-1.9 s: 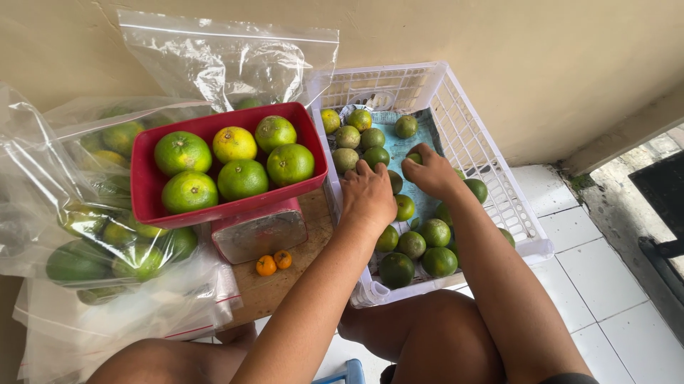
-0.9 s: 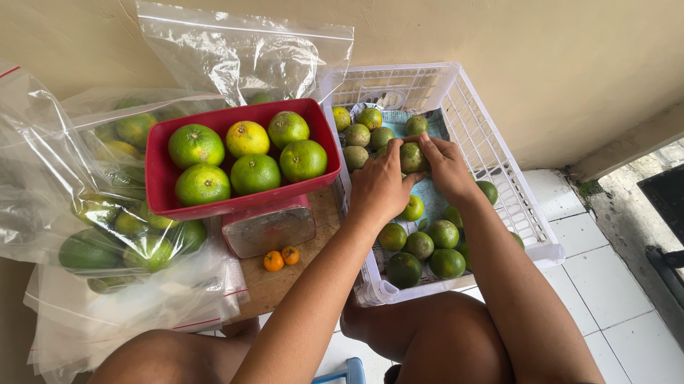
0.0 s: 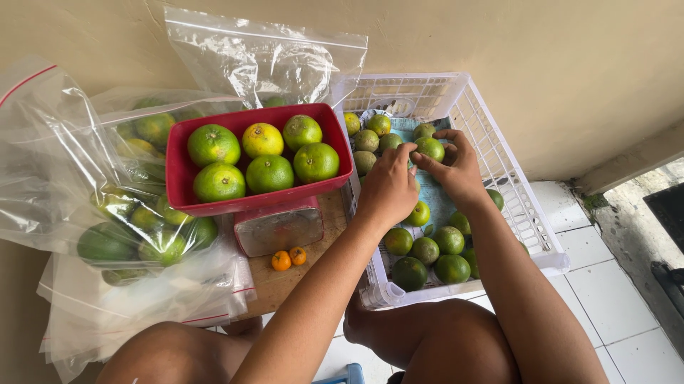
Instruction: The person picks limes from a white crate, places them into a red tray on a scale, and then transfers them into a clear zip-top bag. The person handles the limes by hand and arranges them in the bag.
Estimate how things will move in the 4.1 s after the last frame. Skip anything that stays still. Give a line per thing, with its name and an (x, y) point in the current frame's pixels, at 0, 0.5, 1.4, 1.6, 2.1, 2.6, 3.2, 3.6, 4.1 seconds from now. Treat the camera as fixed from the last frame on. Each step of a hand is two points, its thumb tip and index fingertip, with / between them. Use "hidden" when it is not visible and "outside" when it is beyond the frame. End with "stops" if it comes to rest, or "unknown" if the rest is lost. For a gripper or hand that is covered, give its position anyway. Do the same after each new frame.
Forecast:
green lime with pale patch: (430, 150) (424, 116) (243, 149) (248, 147) (251, 148) (229, 149) (235, 147) stops
left hand: (411, 169)/(414, 148) (407, 124)/(423, 97) (207, 152)/(218, 134) (215, 153)/(222, 134) (220, 155)/(223, 136) (177, 164)/(183, 147) (128, 273)/(141, 258) (122, 314)/(147, 280) (127, 337)/(142, 292)
right hand: (414, 157)/(434, 136) (415, 120)/(428, 102) (225, 138)/(227, 123) (229, 136)/(229, 131) (229, 136)/(228, 140) (214, 147)/(211, 144) (153, 295)/(162, 290) (197, 334)/(181, 301) (193, 275)/(198, 275)

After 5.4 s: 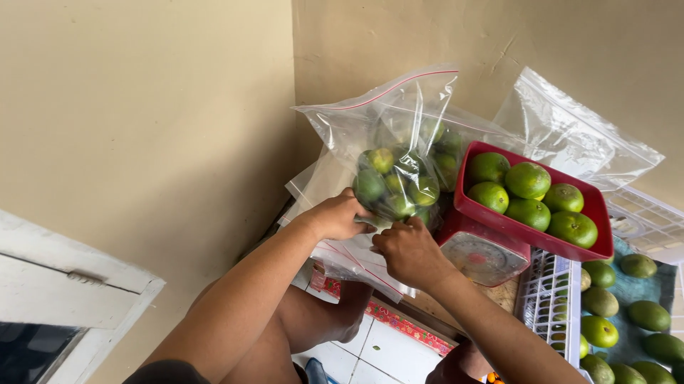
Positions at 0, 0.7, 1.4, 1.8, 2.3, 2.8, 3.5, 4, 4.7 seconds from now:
clear zip-top bag with red seal: (358, 254) (361, 254) (387, 264) (384, 279) (482, 251) (527, 186) (511, 168) (465, 207) (432, 177)
zip-top bag full of limes: (387, 162) (391, 161) (391, 162) (393, 163) (393, 163) (390, 112) stops
left hand: (376, 227)/(378, 220) (379, 210)/(375, 218) (374, 210)/(360, 228) (375, 207)/(348, 213) (385, 210)/(377, 214) (378, 203)/(372, 207) (384, 106)/(374, 125) (442, 134)/(431, 138) (490, 156)/(443, 146)
right hand: (376, 248)/(381, 252) (384, 256)/(397, 264) (397, 278)/(428, 297) (405, 321)/(442, 322) (609, 191)/(596, 221) outside/(676, 167) (515, 255)/(459, 184) (502, 197)/(497, 176) (473, 180)/(483, 184)

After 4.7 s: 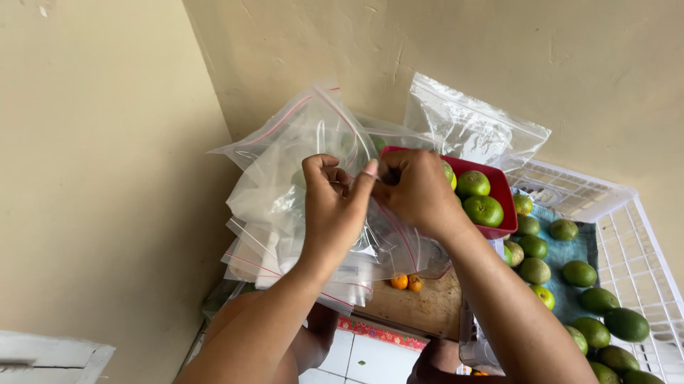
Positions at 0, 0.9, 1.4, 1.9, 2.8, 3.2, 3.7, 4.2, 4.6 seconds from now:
green lime with pale patch: (444, 173) (444, 173) (444, 173) (442, 164) (438, 144) (359, 186) (344, 181) (346, 176) hidden
clear zip-top bag with red seal: (326, 192) (301, 194) (330, 217) (339, 209) (351, 221) (332, 234) (331, 226) (327, 223) (323, 217)
left hand: (373, 164)/(338, 161) (312, 179)/(300, 163) (320, 179)/(317, 163) (314, 171)/(310, 146) (351, 169)/(351, 147) (332, 155)/(338, 133) (326, 149)/(332, 151) (321, 138)/(330, 148) (313, 137)/(323, 121)
right hand: (377, 186)/(386, 188) (375, 157)/(378, 136) (390, 185)/(366, 169) (403, 160)/(385, 132) (425, 155)/(425, 126) (349, 208)/(351, 168) (349, 204)/(342, 167) (366, 189)/(347, 151) (395, 170)/(377, 145)

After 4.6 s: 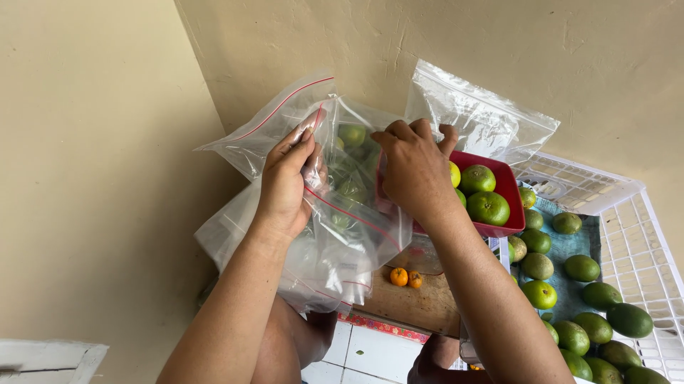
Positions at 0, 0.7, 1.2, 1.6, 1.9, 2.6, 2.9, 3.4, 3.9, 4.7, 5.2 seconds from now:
large green lime: (414, 163) (414, 163) (414, 163) (425, 149) (434, 138) (391, 152) (367, 150) (353, 210) (336, 280) stops
large yellowish-green lime: (408, 192) (408, 192) (408, 192) (408, 192) (408, 192) hidden hidden hidden hidden (407, 187) (435, 133)
clear zip-top bag with red seal: (321, 219) (347, 203) (354, 207) (357, 213) (361, 214) (352, 226) (340, 222) (345, 222) (347, 221) (350, 211) (354, 212)
left hand: (310, 133)/(320, 114) (312, 106)/(319, 80) (335, 126)/(332, 98) (351, 134)/(346, 106) (360, 137)/(360, 112) (340, 129)/(352, 118) (332, 129)/(344, 108) (330, 122)/(340, 97) (331, 116)/(345, 92) (334, 121)/(335, 93) (348, 127)/(340, 97)
right hand: (398, 167)/(379, 139) (408, 134)/(409, 111) (428, 173)/(418, 154) (392, 165)/(418, 151) (413, 146)/(433, 131) (359, 175)/(385, 139) (352, 162)/(369, 133) (354, 163)/(350, 147) (358, 162)/(353, 146) (398, 210)/(407, 186) (412, 148)/(426, 112)

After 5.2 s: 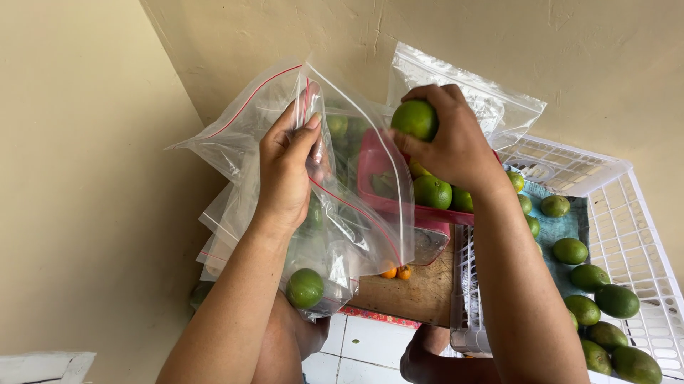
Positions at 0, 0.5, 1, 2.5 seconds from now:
large yellowish-green lime: (415, 121) (349, 157) (342, 165) (299, 256)
left hand: (320, 118)/(310, 85) (310, 119)/(312, 82) (300, 114)/(302, 78) (313, 113)/(309, 74)
right hand: (392, 137)/(406, 98) (328, 183)/(345, 134) (332, 186)/(326, 146) (381, 132)/(351, 120)

